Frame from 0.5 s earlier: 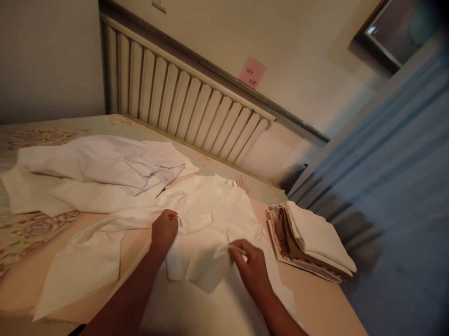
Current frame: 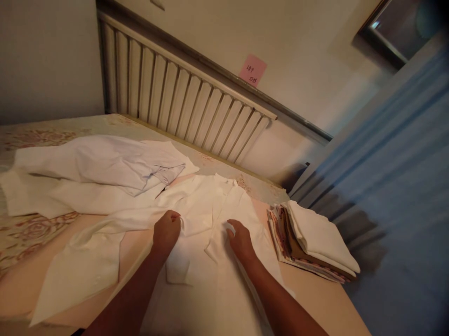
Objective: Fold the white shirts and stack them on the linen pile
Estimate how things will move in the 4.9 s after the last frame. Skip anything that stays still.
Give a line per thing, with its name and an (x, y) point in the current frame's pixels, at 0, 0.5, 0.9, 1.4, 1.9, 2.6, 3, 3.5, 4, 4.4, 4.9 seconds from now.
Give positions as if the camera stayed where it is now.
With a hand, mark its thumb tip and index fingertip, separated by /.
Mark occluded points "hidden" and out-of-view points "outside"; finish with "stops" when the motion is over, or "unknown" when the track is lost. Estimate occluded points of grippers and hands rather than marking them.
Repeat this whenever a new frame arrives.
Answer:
left hand: (176, 219)/(179, 218) (191, 228)/(189, 229) (198, 228)/(198, 221) (198, 238)/(196, 233) (202, 247)/(204, 246) (197, 235)/(198, 232) (194, 239)/(207, 231) (200, 241)/(203, 246) (198, 236)/(202, 237) (196, 233)/(202, 222) (195, 235)/(201, 230)
right hand: (230, 229)/(227, 221) (196, 264)/(195, 259) (190, 271)/(185, 263) (209, 290)/(212, 287) (235, 294)/(234, 293) (223, 304)/(222, 305) (223, 275)/(221, 279) (222, 279)/(222, 281) (236, 229)/(236, 233) (242, 194)/(241, 186) (217, 228)/(215, 218)

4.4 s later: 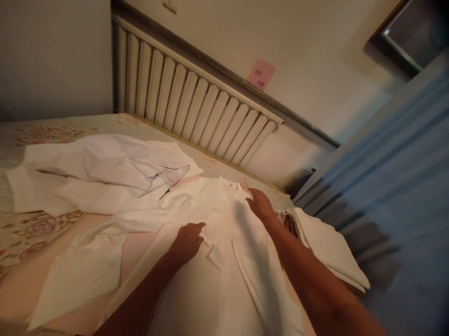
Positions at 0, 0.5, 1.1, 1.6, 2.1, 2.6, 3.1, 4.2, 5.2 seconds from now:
left hand: (199, 237)/(205, 226) (198, 239)/(204, 234) stops
right hand: (248, 199)/(246, 190) (221, 233)/(219, 222) stops

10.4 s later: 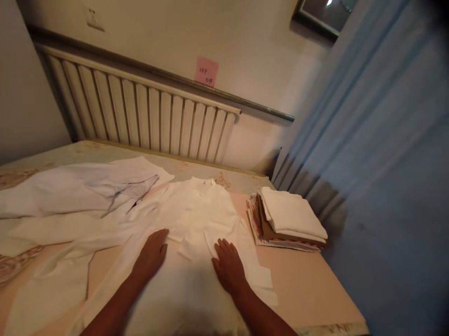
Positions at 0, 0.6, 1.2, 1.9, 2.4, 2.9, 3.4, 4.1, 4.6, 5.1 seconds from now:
white long-sleeved shirt: (189, 250) (189, 250) (188, 252) (188, 258) (188, 256) (189, 259) (187, 255) stops
left hand: (164, 244)/(167, 231) (158, 277)/(160, 259) (156, 279)/(159, 262) stops
right hand: (216, 259)/(214, 245) (215, 259)/(215, 248) (230, 266)/(227, 254) (229, 283)/(235, 281) (218, 274)/(216, 271) (199, 283)/(191, 282) (190, 278)/(185, 278) (259, 260)/(257, 251) (253, 274)/(254, 269) (258, 273)/(249, 270)

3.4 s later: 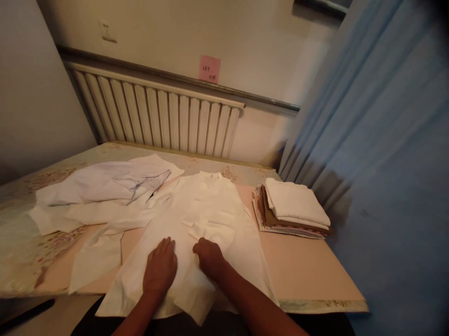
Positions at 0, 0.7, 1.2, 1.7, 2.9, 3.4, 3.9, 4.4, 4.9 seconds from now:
right hand: (199, 254)/(195, 254) (261, 242)/(260, 235) (255, 254)/(256, 250) (257, 251)/(251, 249) (201, 271)/(200, 250) (211, 266)/(206, 249) (230, 256)/(226, 253) (238, 311)/(230, 307) (235, 310)/(231, 310)

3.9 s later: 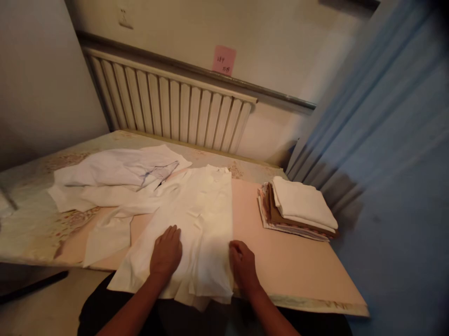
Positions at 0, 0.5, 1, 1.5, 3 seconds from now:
right hand: (234, 247)/(229, 245) (238, 300)/(231, 295) (236, 298)/(231, 298) (233, 302)/(228, 302) (207, 259)/(205, 242)

